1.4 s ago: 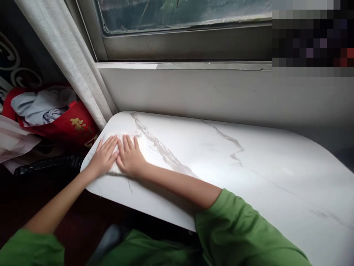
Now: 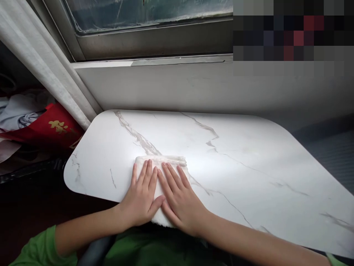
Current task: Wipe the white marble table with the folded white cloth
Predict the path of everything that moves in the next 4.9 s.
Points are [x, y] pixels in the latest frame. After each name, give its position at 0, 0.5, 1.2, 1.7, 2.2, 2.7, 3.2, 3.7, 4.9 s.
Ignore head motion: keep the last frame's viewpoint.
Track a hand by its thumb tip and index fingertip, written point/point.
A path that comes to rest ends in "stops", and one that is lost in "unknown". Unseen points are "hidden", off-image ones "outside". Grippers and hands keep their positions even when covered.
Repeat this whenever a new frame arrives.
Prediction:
folded white cloth: [160, 186] [175, 131] [199, 166] [213, 143] [226, 149] [261, 191] [235, 126] [289, 199] [277, 151]
left hand: [164, 196]/[161, 168] [174, 125]/[175, 117] [206, 159]/[201, 144] [216, 142]/[213, 128] [229, 145]/[228, 131] [272, 192]/[265, 167] [239, 123]/[238, 112] [310, 209]/[302, 179] [285, 150]/[286, 135]
right hand: [159, 199]/[152, 171] [175, 126]/[174, 116] [200, 161]/[198, 143] [212, 137]/[209, 124] [228, 143]/[225, 129] [265, 182]/[258, 159] [240, 118]/[235, 110] [307, 196]/[294, 169] [284, 142]/[277, 130]

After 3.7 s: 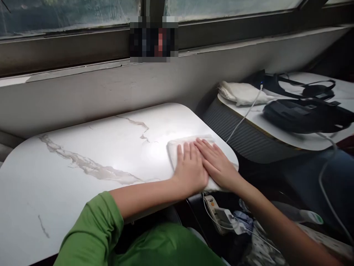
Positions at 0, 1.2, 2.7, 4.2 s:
folded white cloth: [195, 163] [184, 130] [134, 176] [83, 203]
left hand: [203, 165]/[196, 146] [185, 128]/[183, 117] [142, 181]/[137, 160] [81, 205]/[83, 182]
right hand: [201, 156]/[191, 140] [184, 122]/[180, 114] [138, 173]/[130, 154] [83, 204]/[74, 183]

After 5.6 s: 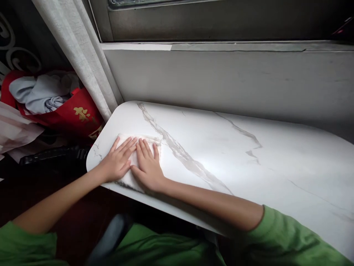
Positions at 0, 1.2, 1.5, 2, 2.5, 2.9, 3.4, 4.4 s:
folded white cloth: [137, 161] [114, 168] [117, 153] [143, 114] [152, 173] [166, 150] [175, 115] [210, 125]
left hand: [131, 160]/[139, 145] [109, 167]/[117, 151] [114, 151]/[121, 137] [140, 114]/[146, 106] [149, 172]/[156, 153] [164, 149]/[170, 134] [173, 116]/[177, 106] [212, 121]/[211, 110]
right hand: [130, 162]/[134, 143] [109, 172]/[113, 150] [113, 154]/[118, 136] [140, 114]/[145, 104] [152, 176]/[150, 152] [166, 150]/[167, 132] [177, 116]/[178, 104] [212, 124]/[212, 111]

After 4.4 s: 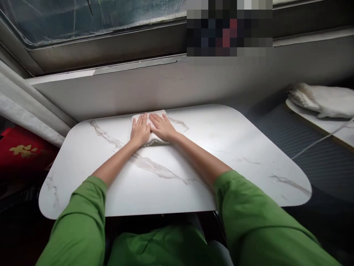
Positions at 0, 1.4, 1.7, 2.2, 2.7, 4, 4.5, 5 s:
folded white cloth: [150, 129] [177, 124] [183, 127] [231, 174] [200, 115] [238, 130] [223, 116] [228, 175]
left hand: [148, 125]/[147, 117] [178, 121]/[177, 112] [185, 126]/[182, 116] [248, 185]/[235, 159] [204, 116]/[203, 106] [249, 131]/[243, 118] [227, 115]/[224, 106] [236, 179]/[233, 158]
right hand: [150, 128]/[149, 117] [180, 118]/[175, 111] [187, 122]/[182, 117] [242, 174]/[225, 151] [205, 111]/[200, 104] [243, 124]/[234, 115] [231, 110]/[222, 108] [241, 171]/[229, 156]

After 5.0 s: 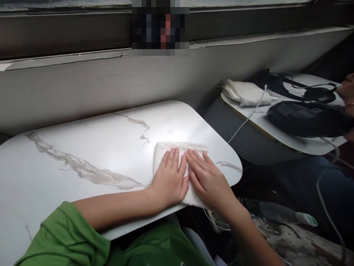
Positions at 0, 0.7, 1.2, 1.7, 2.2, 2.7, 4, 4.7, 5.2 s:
folded white cloth: [183, 171] [140, 119] [138, 171] [124, 172] [97, 133] [97, 205] [41, 222] [34, 157] [24, 179]
left hand: [189, 174]/[185, 154] [140, 116]/[137, 108] [140, 169]/[137, 150] [124, 170]/[123, 151] [94, 131]/[95, 121] [92, 201]/[96, 177] [30, 216]/[40, 190] [26, 156]/[29, 143] [15, 176]/[21, 160]
right hand: [191, 166]/[182, 152] [144, 115]/[139, 108] [139, 167]/[134, 149] [125, 168]/[120, 151] [98, 129]/[95, 120] [94, 207]/[94, 179] [33, 231]/[35, 196] [21, 156]/[28, 143] [8, 177]/[19, 160]

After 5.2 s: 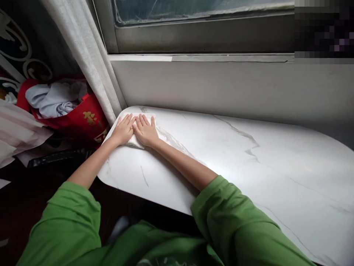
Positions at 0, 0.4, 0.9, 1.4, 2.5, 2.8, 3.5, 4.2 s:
folded white cloth: [134, 131] [119, 166] [135, 119] [137, 121] [164, 122] [165, 117] [210, 194] [210, 125]
left hand: [132, 127]/[135, 117] [115, 161]/[118, 146] [132, 116]/[135, 108] [136, 119]/[139, 110] [160, 116]/[162, 109] [163, 109]/[165, 104] [207, 186]/[206, 166] [210, 121]/[211, 111]
right hand: [133, 125]/[136, 117] [112, 163]/[116, 148] [133, 116]/[136, 109] [137, 120]/[140, 111] [163, 119]/[164, 109] [167, 112]/[166, 104] [208, 193]/[206, 167] [213, 121]/[211, 111]

